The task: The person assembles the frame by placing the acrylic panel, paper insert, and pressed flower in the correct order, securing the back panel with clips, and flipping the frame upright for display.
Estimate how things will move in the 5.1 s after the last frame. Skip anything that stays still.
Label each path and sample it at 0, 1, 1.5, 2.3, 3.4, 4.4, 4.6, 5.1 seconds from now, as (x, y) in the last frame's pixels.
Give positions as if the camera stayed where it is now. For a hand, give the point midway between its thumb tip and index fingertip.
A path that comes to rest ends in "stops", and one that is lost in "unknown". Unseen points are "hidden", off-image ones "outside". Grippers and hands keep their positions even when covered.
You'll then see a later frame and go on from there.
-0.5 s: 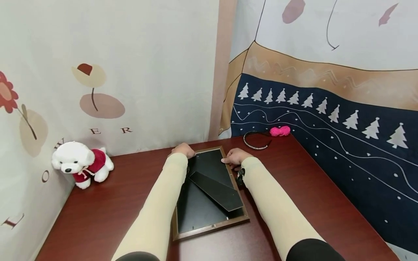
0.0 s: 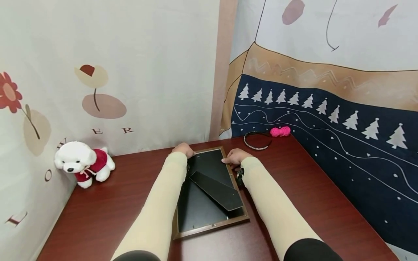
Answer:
wooden picture frame: (208, 191) (208, 191) (208, 191) (200, 182) (184, 157) (175, 149) stops
left hand: (185, 152) (168, 167) (166, 182) (161, 179) (143, 160) (143, 164) (145, 166) (154, 172)
right hand: (220, 162) (220, 164) (221, 172) (216, 171) (206, 176) (218, 170) (219, 168) (222, 165)

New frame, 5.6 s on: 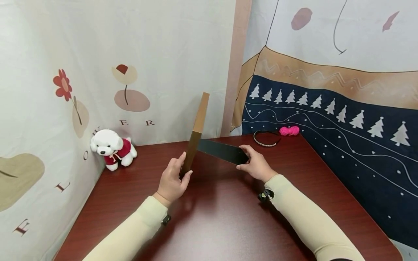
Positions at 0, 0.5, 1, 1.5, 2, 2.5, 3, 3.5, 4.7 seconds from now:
wooden picture frame: (197, 136) (203, 140) (205, 143) (206, 143) (207, 147) (210, 156) (212, 156) (212, 157) hidden
left hand: (183, 162) (197, 166) (202, 167) (192, 166) (198, 172) (209, 177) (176, 153) (175, 155) unknown
right hand: (233, 157) (236, 161) (235, 154) (226, 161) (227, 158) (233, 151) (236, 143) (235, 140) unknown

